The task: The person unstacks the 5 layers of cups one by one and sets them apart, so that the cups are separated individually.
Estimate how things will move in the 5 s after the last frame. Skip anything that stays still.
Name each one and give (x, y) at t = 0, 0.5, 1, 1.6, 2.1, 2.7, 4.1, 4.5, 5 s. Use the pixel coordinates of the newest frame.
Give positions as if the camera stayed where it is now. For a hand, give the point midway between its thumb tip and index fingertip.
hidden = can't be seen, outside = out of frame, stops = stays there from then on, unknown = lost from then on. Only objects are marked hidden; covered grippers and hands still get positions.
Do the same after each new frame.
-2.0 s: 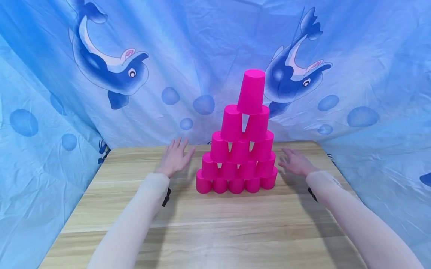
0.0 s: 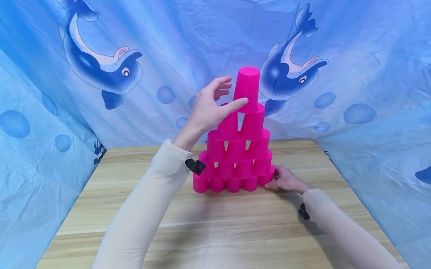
pink plastic cup: (246, 90) (246, 89) (247, 90) (221, 73) (193, 78) (160, 108) (117, 167) (108, 172) (106, 172)
left hand: (235, 88) (242, 88) (244, 87) (217, 73) (188, 78) (155, 106) (108, 165) (97, 173) (95, 174)

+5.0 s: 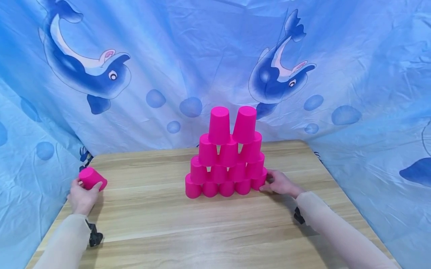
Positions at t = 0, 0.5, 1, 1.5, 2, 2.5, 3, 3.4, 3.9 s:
pink plastic cup: (220, 126) (220, 126) (220, 126) (220, 126) (220, 126) (220, 126) (220, 126) (220, 125) (211, 121)
left hand: (81, 182) (85, 179) (87, 178) (90, 147) (156, 127) (200, 123) (212, 124) (214, 126) (205, 121)

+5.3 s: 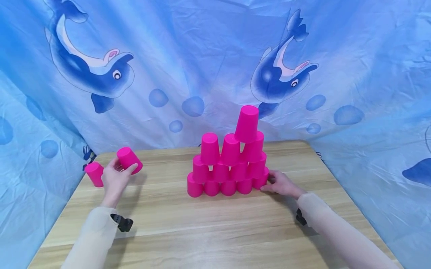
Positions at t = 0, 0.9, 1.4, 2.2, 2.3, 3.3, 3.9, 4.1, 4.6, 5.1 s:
pink plastic cup: (129, 161) (120, 174) (118, 175) (118, 173) stops
left hand: (122, 161) (109, 176) (106, 177) (107, 176) (108, 177) (108, 174) (153, 130) (187, 122) (229, 119) (245, 118)

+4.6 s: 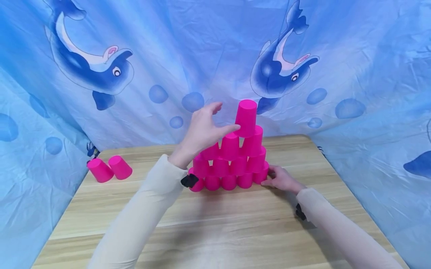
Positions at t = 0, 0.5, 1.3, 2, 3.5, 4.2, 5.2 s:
pink plastic cup: (246, 118) (246, 118) (246, 118) (220, 99) (152, 152) (143, 163) (136, 165)
left hand: (227, 114) (243, 114) (247, 115) (220, 95) (148, 150) (138, 161) (131, 166)

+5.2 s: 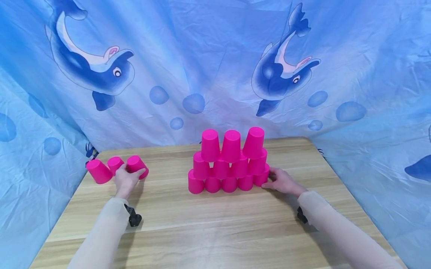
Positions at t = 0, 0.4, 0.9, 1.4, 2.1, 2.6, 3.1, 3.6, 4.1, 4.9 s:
pink plastic cup: (210, 146) (210, 146) (210, 146) (210, 146) (212, 145) (191, 144) (164, 158) (139, 177) (115, 189) (91, 193)
left hand: (131, 167) (126, 159) (145, 138) (192, 139) (207, 140) (186, 138) (157, 152) (129, 172) (104, 185) (78, 190)

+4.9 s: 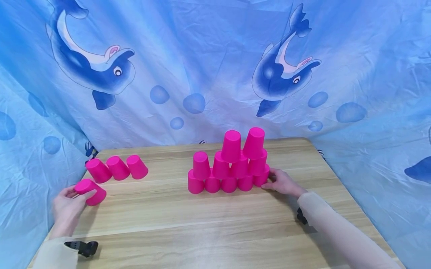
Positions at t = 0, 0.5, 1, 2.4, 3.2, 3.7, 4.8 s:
pink plastic cup: (231, 146) (231, 146) (231, 146) (231, 146) (231, 146) (232, 146) (196, 138)
left hand: (78, 190) (75, 189) (75, 188) (124, 158) (213, 148) (228, 146) (191, 138)

